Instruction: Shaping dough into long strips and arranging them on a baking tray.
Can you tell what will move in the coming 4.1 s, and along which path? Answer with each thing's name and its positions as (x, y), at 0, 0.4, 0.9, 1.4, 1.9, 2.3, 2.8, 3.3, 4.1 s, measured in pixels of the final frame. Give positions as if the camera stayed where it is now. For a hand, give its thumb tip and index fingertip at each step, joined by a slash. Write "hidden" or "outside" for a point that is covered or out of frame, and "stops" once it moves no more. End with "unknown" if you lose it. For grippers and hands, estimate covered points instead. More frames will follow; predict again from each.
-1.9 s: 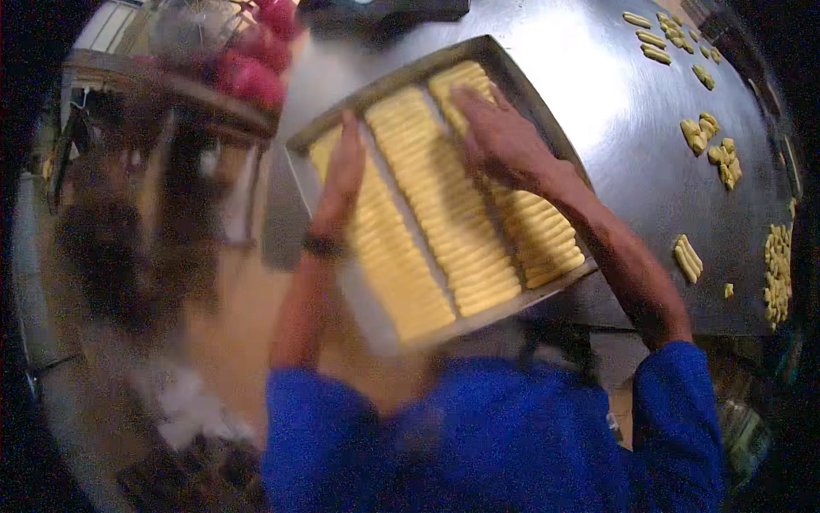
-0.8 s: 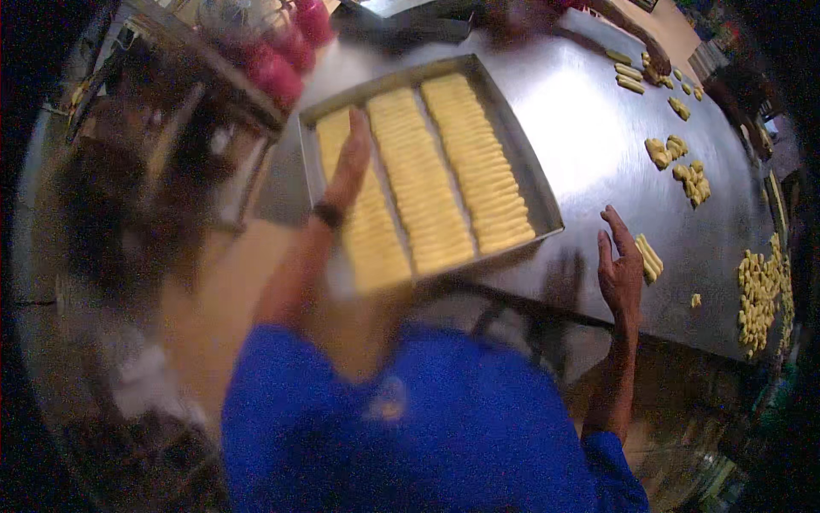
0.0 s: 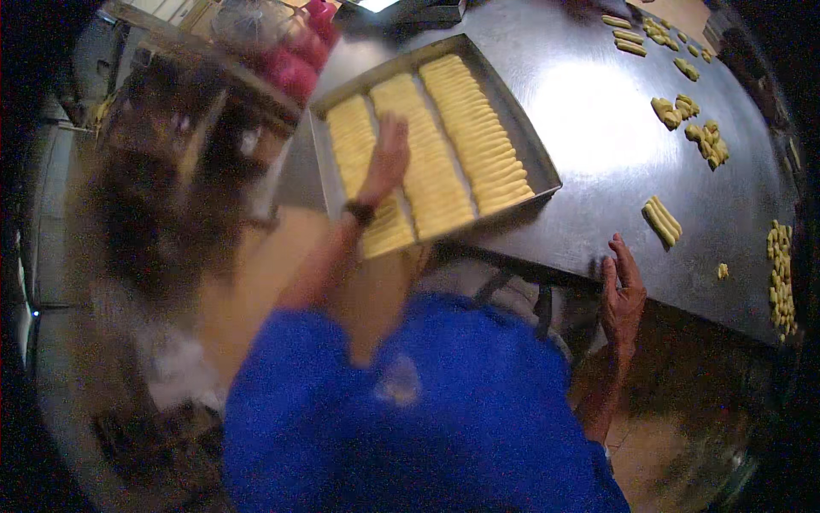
metal tray filled with rows of dough strips: (429, 147) (426, 151) (423, 137) (411, 134) (405, 131) (433, 150) (504, 149) (569, 117) (569, 117)
bare metal baking tray: (400, 19) (400, 19) (400, 19) (407, 25) outside (395, 53) (453, 101) stops
bunch of three dough strips: (662, 221) (662, 221) (662, 221) (662, 221) (662, 221) (662, 221) (662, 221) (657, 226) (652, 163)
left hand: (410, 139)/(402, 115) (334, 167)/(321, 156) (328, 159)/(325, 143) (333, 165)/(326, 151) (332, 159)/(325, 151) (345, 138)/(340, 141) (343, 208)/(338, 203) (368, 225)/(363, 218) (517, 133)/(520, 114)
right hand: (611, 260)/(615, 240) (605, 248)/(607, 232) (521, 54)/(522, 54) (466, 20)/(458, 14) (451, 14)/(455, 16) (466, 125)/(459, 113) (531, 201)/(538, 183) (670, 229)/(670, 249) (675, 154)/(680, 143)

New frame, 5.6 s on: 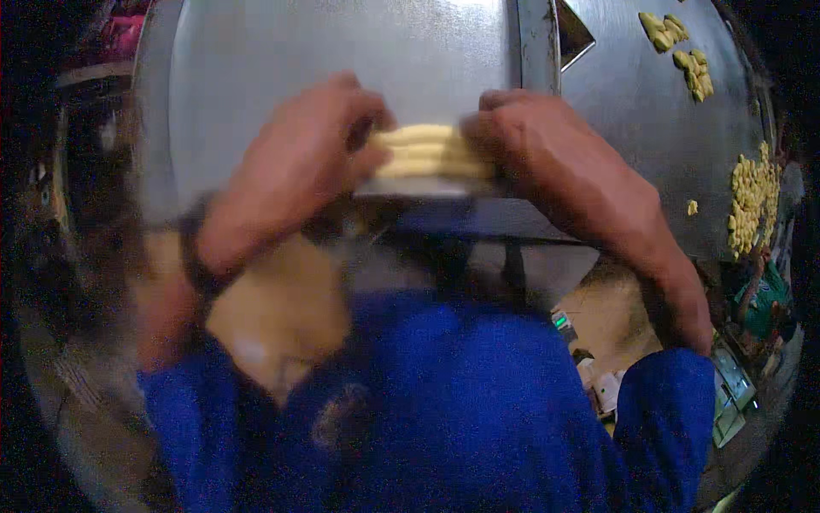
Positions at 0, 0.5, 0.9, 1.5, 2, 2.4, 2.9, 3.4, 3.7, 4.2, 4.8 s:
bunch of three dough strips: (429, 151) (448, 154) (437, 156) (682, 87) stops
yellow dough piece: hidden hidden (725, 93) (683, 62) (681, 243) (681, 279) (634, 211) (656, 160) (665, 143) (680, 142) (685, 142)
left hand: (380, 156)/(378, 125) (441, 157)/(453, 125) (402, 148)/(406, 96) (571, 272)/(579, 249) (627, 192)/(618, 184) (648, 233)/(638, 226) (609, 173)/(598, 148) (637, 136)/(623, 113) (646, 127)/(628, 95) (665, 134)/(645, 99) (669, 118)/(655, 95)
right hand: (496, 152)/(492, 140) (587, 113)/(581, 68) (636, 179)/(632, 166) (659, 46)/(667, 56) (641, 224)/(644, 208) (645, 241)/(631, 225) (622, 196)/(638, 199) (647, 162)/(655, 163) (657, 147)/(663, 151) (675, 142)/(677, 150) (683, 140)/(682, 149)

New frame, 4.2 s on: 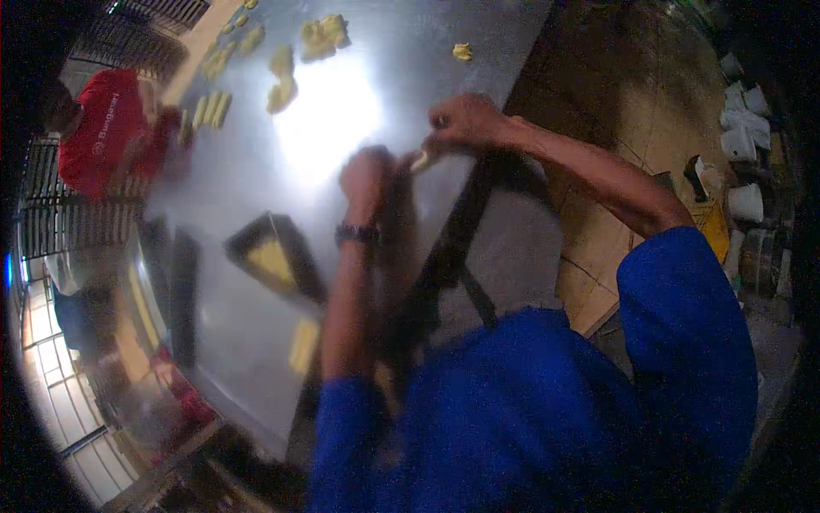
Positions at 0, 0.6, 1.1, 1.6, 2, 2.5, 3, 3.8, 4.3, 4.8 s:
yellow dough piece: (420, 162) (427, 133) (432, 130) stops
yellow dough piece: hidden hidden hidden (364, 28) (364, 43) (426, 99) (440, 91) (430, 101) stops
left hand: (420, 158)/(385, 172) (406, 134)/(382, 149) (410, 122)/(390, 147) (400, 113)/(401, 135) (394, 117)/(400, 132) (407, 105)/(415, 100) (437, 95)/(435, 92) (399, 108)/(392, 117) (397, 101)/(383, 104) (415, 89)/(379, 103)
right hand: (429, 144)/(445, 127) (426, 128)/(446, 112) (432, 117)/(446, 105) (356, 34)/(372, 35) (357, 46)/(370, 44) (440, 105)/(431, 84) (452, 90)/(439, 86) (447, 86)/(457, 77) (441, 79)/(449, 71) (434, 79)/(448, 72)

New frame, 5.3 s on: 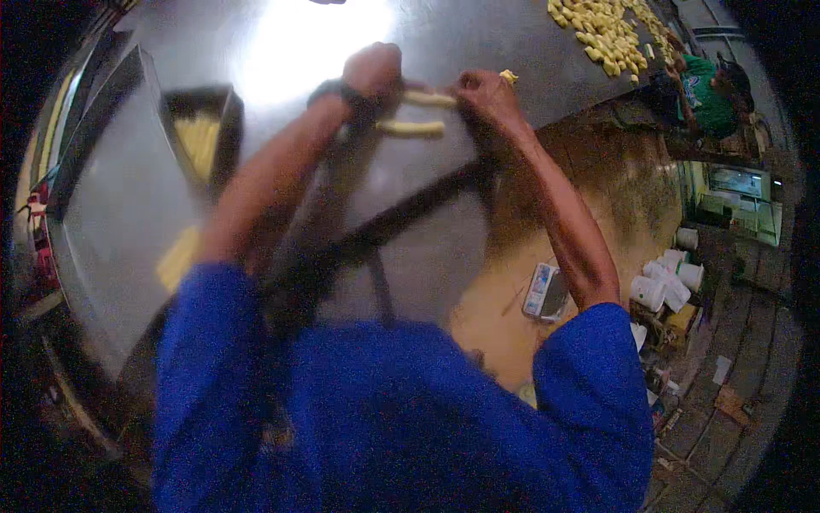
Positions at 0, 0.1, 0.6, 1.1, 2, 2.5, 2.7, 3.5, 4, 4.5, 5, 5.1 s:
yellow dough piece: (410, 127) (410, 127) (410, 127) (406, 128) (387, 108) (380, 104) (375, 103) (383, 118) stops
yellow dough piece: (429, 97) (431, 98) (427, 96) (416, 90) (407, 72) (382, 94) (376, 93) (385, 109) stops
yellow dough piece: hidden hidden hidden hidden hidden hidden hidden outside (337, 38) (365, 77) (409, 89) (407, 87)
left hand: (413, 76)/(388, 73) (413, 77)/(386, 76) (419, 80)/(375, 79) (400, 114)/(362, 103) (371, 73)/(387, 53) (351, 102)/(355, 87) (353, 107)/(351, 92) (363, 75)/(341, 62) (318, 40)/(327, 43) (369, 67)/(376, 68) (403, 80)/(377, 76) (388, 80)/(357, 80)
right hand: (443, 90)/(461, 89) (442, 91)/(460, 88) (440, 90)/(464, 88) (424, 121)/(448, 116) (429, 77)/(433, 64) (410, 105)/(409, 94) (403, 119)/(404, 96) outside (337, 40)/(343, 34) (385, 69)/(379, 69) (405, 90)/(426, 81) (415, 83)/(446, 81)

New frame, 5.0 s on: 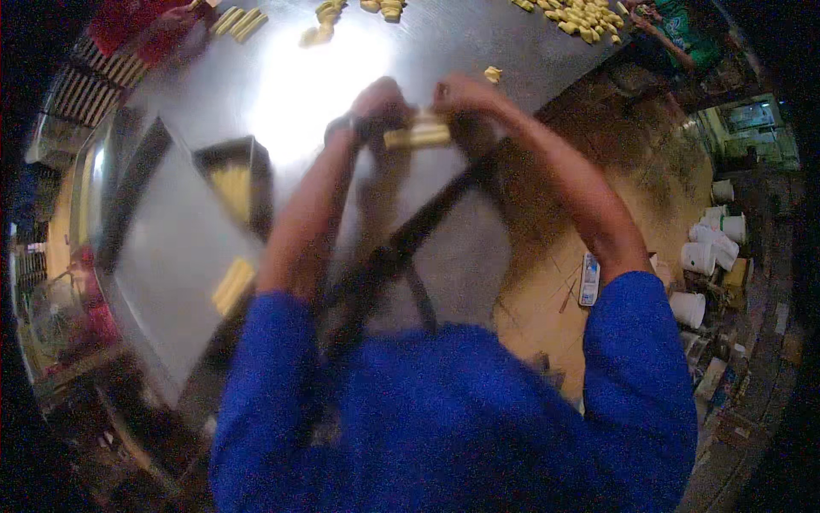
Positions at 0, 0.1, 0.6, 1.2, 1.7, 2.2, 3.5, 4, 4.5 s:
yellow dough piece: (427, 113) (425, 113) (428, 117) (427, 113) (425, 110) (419, 111) (419, 99) (413, 124) (423, 130)
left hand: (420, 107)/(397, 109) (407, 110)/(381, 116) (413, 110)/(391, 108) (423, 106)/(386, 113) (420, 112)/(382, 112) (409, 107)/(374, 109) (381, 103)/(396, 84) (377, 134)/(388, 120) (405, 149)/(399, 128)
right hand: (424, 115)/(439, 103) (430, 107)/(456, 99) (438, 110)/(454, 101) (432, 108)/(450, 101) (426, 104)/(446, 99) (424, 101)/(447, 98) (440, 100)/(446, 96) (438, 120)/(434, 112) (445, 144)/(443, 128)

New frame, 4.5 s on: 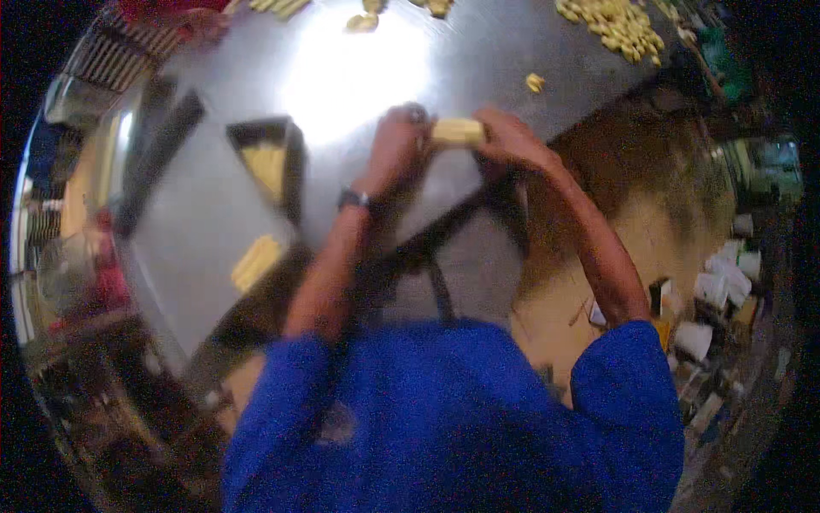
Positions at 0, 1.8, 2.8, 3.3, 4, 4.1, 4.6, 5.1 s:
yellow dough piece: (456, 140) (392, 175) stops
yellow dough piece: (456, 132) (387, 170) stops
yellow dough piece: (456, 124) (389, 161) stops
yellow dough piece: hidden (468, 170) (496, 153) (499, 153) (502, 152) (504, 152) (498, 157) (498, 157)
left hand: (436, 141)/(432, 120) (465, 173)/(467, 168) (472, 138)/(449, 134) (488, 142)/(453, 137) (490, 141)/(453, 137) (492, 141)/(454, 137) (487, 129)/(458, 144) (478, 132)/(458, 145)
right hand: (476, 140)/(476, 124) (475, 181)/(475, 157) (510, 144)/(523, 137) (503, 145)/(521, 134) (502, 147)/(525, 141) (504, 145)/(527, 142) (509, 95)/(517, 109) (454, 24)/(470, 30)

